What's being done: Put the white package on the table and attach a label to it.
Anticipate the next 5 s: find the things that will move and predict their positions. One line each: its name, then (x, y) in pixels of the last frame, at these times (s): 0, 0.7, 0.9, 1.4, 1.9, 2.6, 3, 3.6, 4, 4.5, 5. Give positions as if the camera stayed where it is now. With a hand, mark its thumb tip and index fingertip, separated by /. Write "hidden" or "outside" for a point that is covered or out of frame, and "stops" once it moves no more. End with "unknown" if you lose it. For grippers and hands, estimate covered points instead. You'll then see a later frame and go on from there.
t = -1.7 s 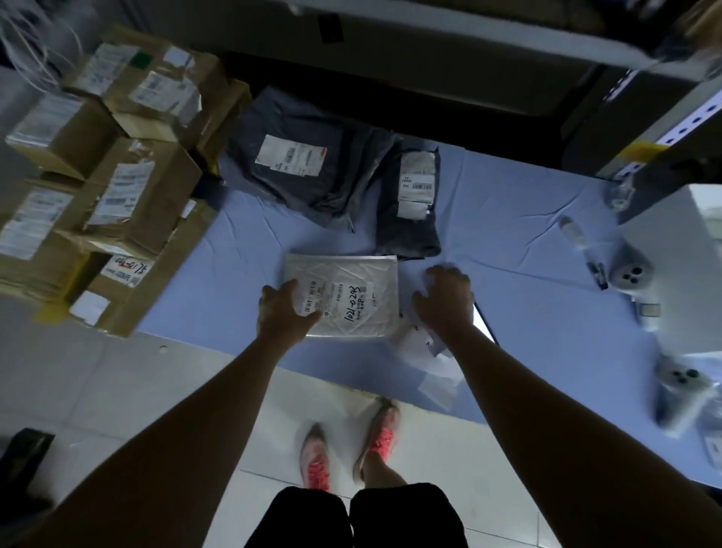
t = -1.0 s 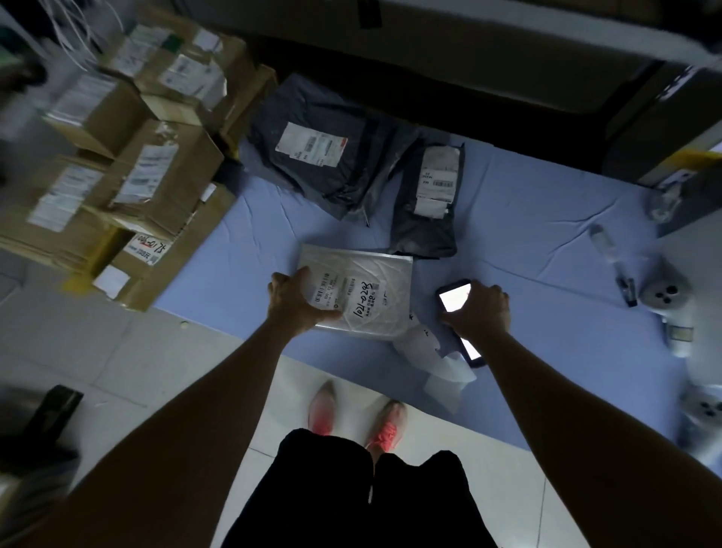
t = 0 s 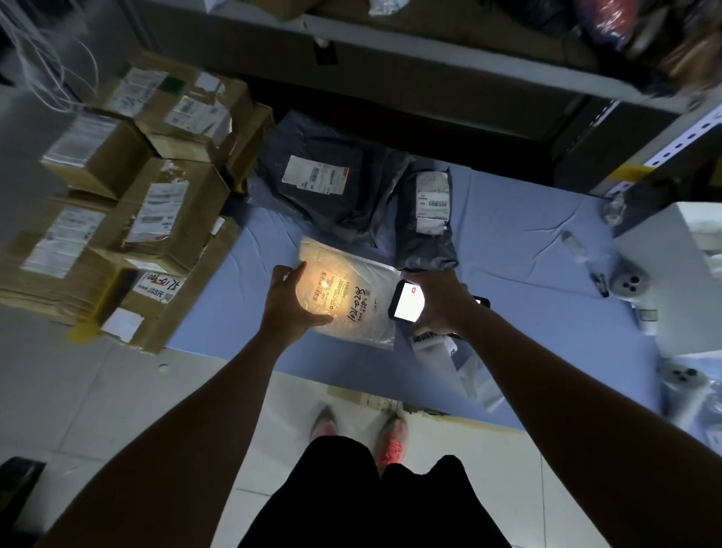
handheld barcode scanner: (434, 306) (463, 309) (481, 320) (479, 330) (485, 330) stops
small white return sticker: hidden hidden hidden hidden hidden hidden hidden (401, 271) (374, 273) (355, 263) (350, 269)
left hand: (334, 319)/(305, 269) (330, 310)/(304, 277) (369, 315)/(358, 295) (437, 365)/(428, 334) (442, 328)/(433, 327) (431, 329)/(432, 329) (424, 322)/(417, 333) (389, 278)/(382, 281) (382, 292)/(349, 263) (346, 257)/(348, 257) (347, 273)/(345, 265)
right hand: (403, 341)/(402, 281) (434, 312)/(456, 268) (457, 321)/(480, 282) (456, 328)/(477, 299) (447, 314)/(453, 312) (444, 332)/(444, 313) (448, 335)/(446, 315) (415, 281)/(420, 273) (385, 268)/(392, 254) (362, 269)/(372, 257) (364, 274)/(361, 268)

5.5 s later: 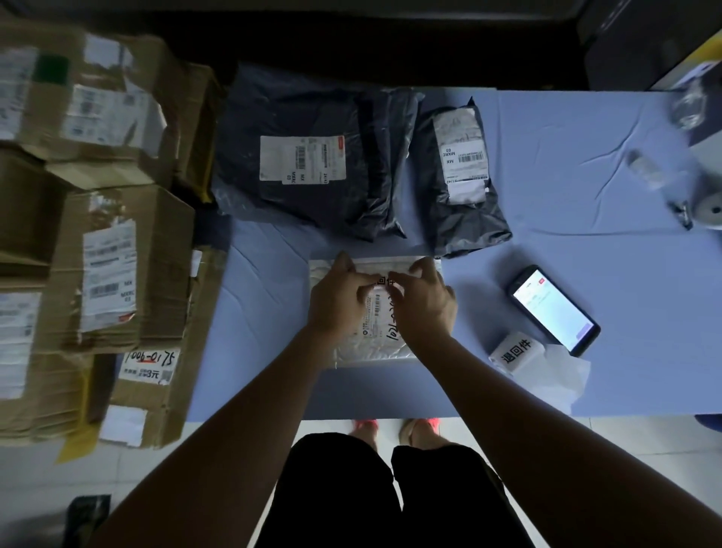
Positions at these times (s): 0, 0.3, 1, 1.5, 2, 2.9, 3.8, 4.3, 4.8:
white padded mailer: (376, 313) (373, 312) (301, 391) outside outside outside (152, 276) stops
small white return sticker: (384, 280) (381, 281) (298, 354) outside outside outside (140, 265) (117, 266) (117, 266)
left hand: (371, 285)/(378, 276) (323, 293)/(314, 280) (225, 416)/(184, 371) outside outside outside (118, 282)/(112, 268) (16, 263)/(17, 241) outside
right hand: (391, 284)/(391, 274) (414, 296)/(433, 273) (382, 350)/(367, 307) outside outside outside/(1, 257) (156, 281)/(167, 267) (52, 277)/(63, 253) outside

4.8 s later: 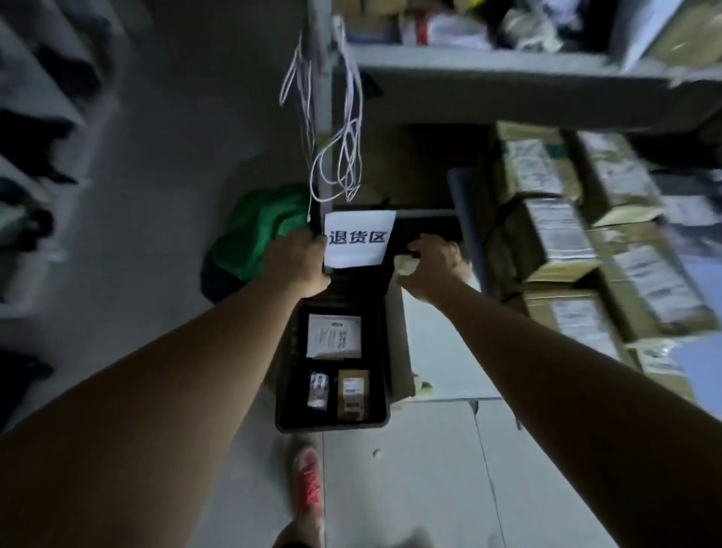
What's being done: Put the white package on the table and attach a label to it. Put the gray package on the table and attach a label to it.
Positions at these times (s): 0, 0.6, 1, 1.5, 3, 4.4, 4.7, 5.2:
left hand: (327, 276)/(319, 247) outside outside outside outside outside outside outside
right hand: (399, 276)/(407, 242) outside outside outside outside outside outside outside

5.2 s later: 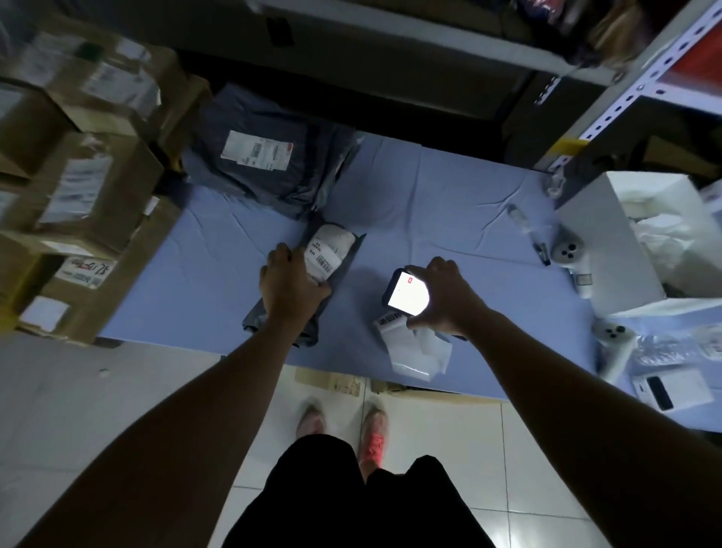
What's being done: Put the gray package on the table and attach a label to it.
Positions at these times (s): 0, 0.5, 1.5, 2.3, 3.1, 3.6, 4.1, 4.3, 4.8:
handheld barcode scanner: (424, 302) (437, 297) (434, 294) (441, 294) stops
roll of white labels with trailing backing: (411, 345) (411, 345) (410, 335) (409, 336) (411, 341) (397, 321) (421, 349) (436, 358) (421, 350)
left hand: (324, 291)/(299, 264) (331, 282)/(306, 256) (395, 310)/(385, 311) (404, 308)/(385, 324) (396, 313)/(397, 311) (365, 288)/(366, 289) (368, 254)/(359, 262) (370, 257)/(362, 267) (383, 271)/(376, 271)
right hand: (401, 325)/(404, 266) (412, 322)/(419, 264) (416, 300)/(435, 264) (406, 309)/(406, 295) (411, 307)/(408, 298) (407, 305)/(405, 296) (418, 297)/(412, 293) (401, 285)/(399, 281) (401, 302)/(404, 298)

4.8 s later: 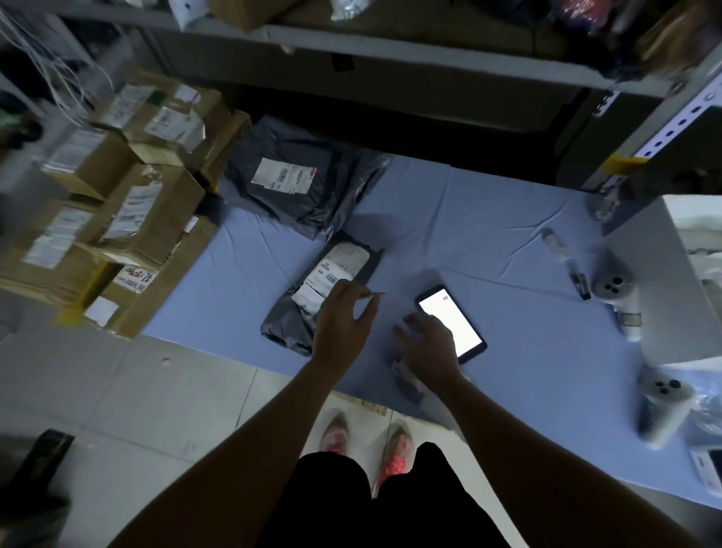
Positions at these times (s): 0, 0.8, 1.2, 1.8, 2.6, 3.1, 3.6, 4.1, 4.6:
roll of white labels with trailing backing: (413, 381) (431, 379) stops
narrow gray package: (317, 294) (317, 294) (317, 294) (317, 294) (320, 290) (311, 294) (156, 358) outside outside
small white return sticker: (370, 295) (338, 249) (339, 249) (343, 266) (341, 262) (332, 265) (165, 301) outside outside
left hand: (374, 297)/(368, 296) (323, 240)/(325, 242) (326, 243)/(328, 246) (332, 254)/(332, 232) (322, 262)/(322, 248) (311, 285)/(314, 275) (150, 338)/(144, 307) outside outside
right hand: (398, 328)/(404, 324) (344, 247)/(350, 233) (340, 254)/(353, 244) (352, 275)/(352, 276) (355, 272)/(367, 271) (317, 287)/(353, 276) (164, 335)/(194, 305) outside outside

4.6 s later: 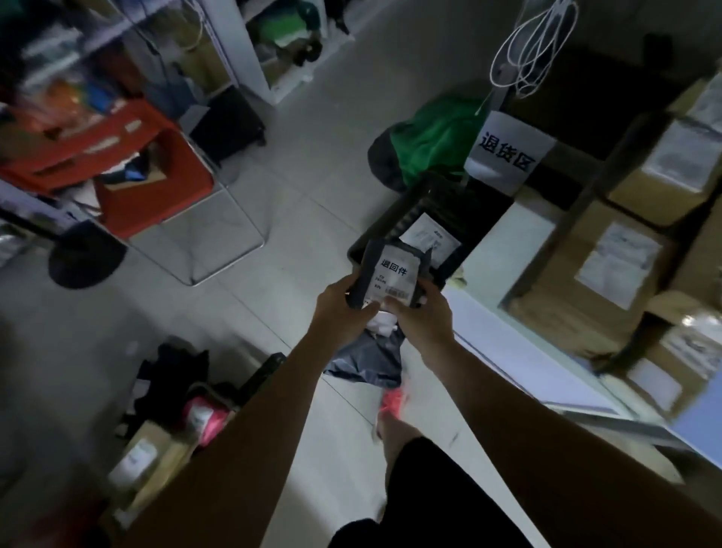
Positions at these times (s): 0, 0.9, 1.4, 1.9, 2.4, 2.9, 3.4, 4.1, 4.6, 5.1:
narrow gray package: (381, 311) (423, 209) (434, 235) (431, 235) (431, 235) (431, 235) hidden hidden hidden hidden
small white return sticker: (394, 268) (436, 195) (444, 223) (443, 209) (443, 209) hidden hidden hidden hidden hidden
left hand: (381, 306)/(371, 279) (414, 212)/(420, 197) (423, 242)/(430, 225) (421, 194)/(430, 178) (434, 88)/(445, 69) (609, 77)/(641, 44) outside outside outside outside
right hand: (382, 299)/(399, 283) (424, 207)/(442, 203) (431, 243)/(448, 235) (431, 201)/(444, 190) (473, 111)/(497, 84) (662, 117)/outside outside outside outside outside

